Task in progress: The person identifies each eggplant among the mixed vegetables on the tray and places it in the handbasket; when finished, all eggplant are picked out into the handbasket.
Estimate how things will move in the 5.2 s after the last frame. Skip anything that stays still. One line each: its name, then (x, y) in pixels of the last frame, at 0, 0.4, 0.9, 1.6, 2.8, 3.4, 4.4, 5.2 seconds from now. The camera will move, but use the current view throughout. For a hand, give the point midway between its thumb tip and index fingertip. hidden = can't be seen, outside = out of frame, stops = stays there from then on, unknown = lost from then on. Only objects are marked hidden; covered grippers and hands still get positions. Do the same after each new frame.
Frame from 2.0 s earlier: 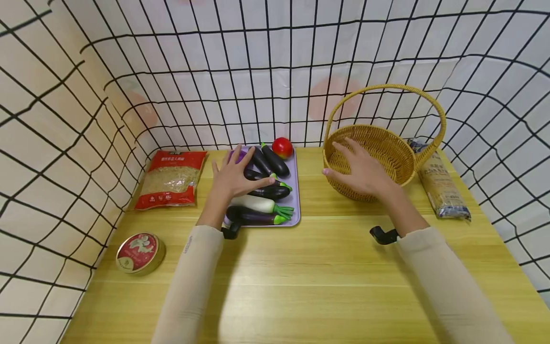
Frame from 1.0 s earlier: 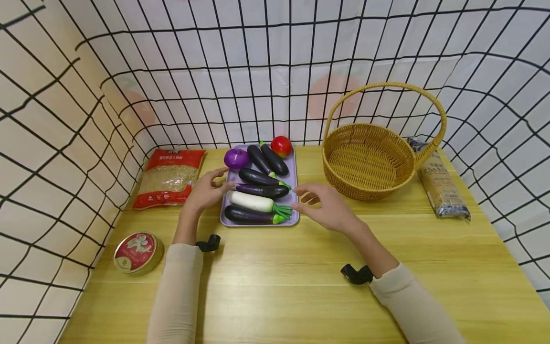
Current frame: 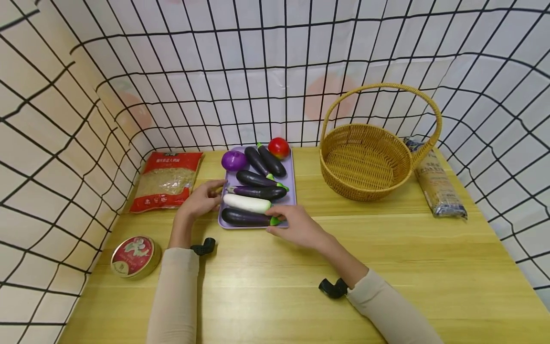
dark eggplant with green stem: (249, 219) (249, 219) (249, 218) (262, 207) (352, 163) (361, 151) stops
right hand: (269, 222) (266, 221) (267, 219) (281, 210) (368, 166) (378, 153) (372, 150) (327, 172)

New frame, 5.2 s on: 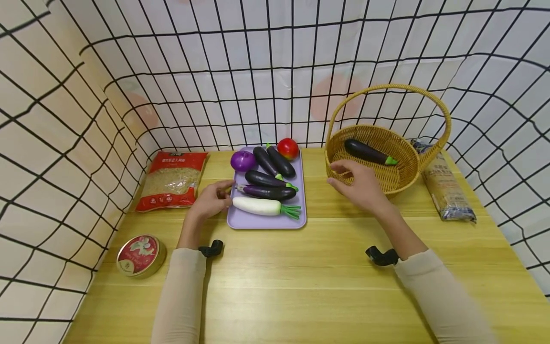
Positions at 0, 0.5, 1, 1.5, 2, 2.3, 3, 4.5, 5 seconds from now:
long slender purple eggplant: (267, 193) (267, 193) (267, 193) (267, 193) (268, 193) (270, 192) (292, 180) (366, 160) (364, 161)
right hand: (333, 174) (306, 184) (297, 188) (290, 189) (287, 193) (290, 192) (317, 181) (384, 160) (382, 161)

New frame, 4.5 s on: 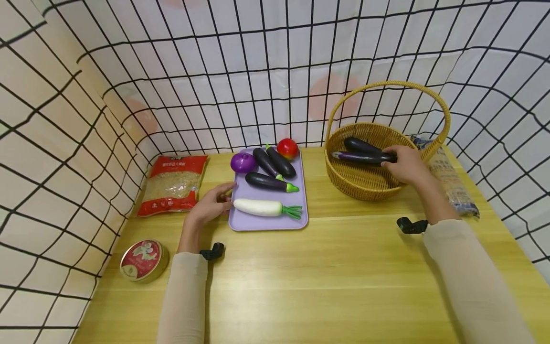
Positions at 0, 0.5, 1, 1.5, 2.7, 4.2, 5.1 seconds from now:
dark eggplant with green stem: (269, 183) (269, 183) (269, 183) (269, 183) (269, 183) (267, 186) (303, 172)
right hand: (384, 158) (382, 158) (376, 155) (341, 165) (289, 184) (282, 187) (320, 175)

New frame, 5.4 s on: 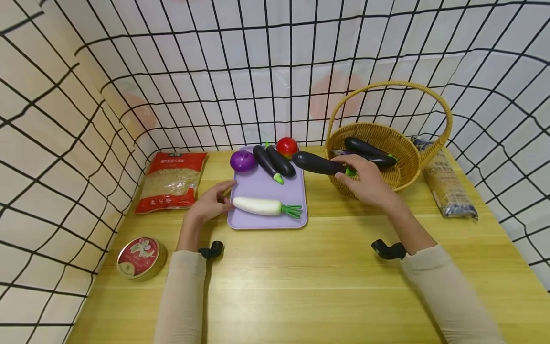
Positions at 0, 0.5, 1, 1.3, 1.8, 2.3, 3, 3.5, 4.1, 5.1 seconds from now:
dark eggplant with green stem: (321, 164) (353, 162) (360, 166) stops
right hand: (338, 169) (367, 166) (374, 169) (373, 169) (372, 166) (355, 163) (312, 169) (289, 176) (279, 177) (271, 173)

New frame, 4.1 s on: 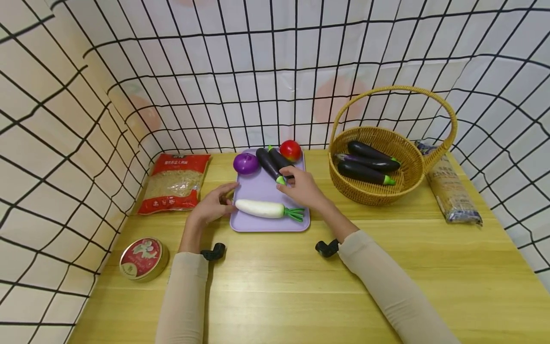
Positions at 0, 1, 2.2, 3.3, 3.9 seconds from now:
dark eggplant with green stem: (270, 165) (267, 165) (283, 167) (357, 166) (363, 176)
right hand: (283, 179) (274, 176) (301, 177) (378, 173) (385, 182)

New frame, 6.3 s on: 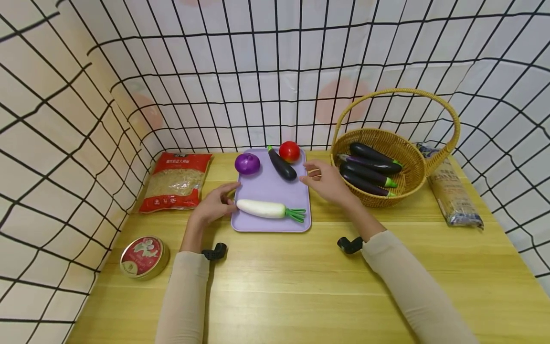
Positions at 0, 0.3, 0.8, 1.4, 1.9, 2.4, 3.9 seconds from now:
dark eggplant with green stem: (283, 165) (283, 165) (283, 165) (282, 164) (283, 166) (294, 167) (372, 168)
right hand: (305, 171) (301, 171) (295, 170) (288, 168) (292, 170) (305, 171) (387, 173)

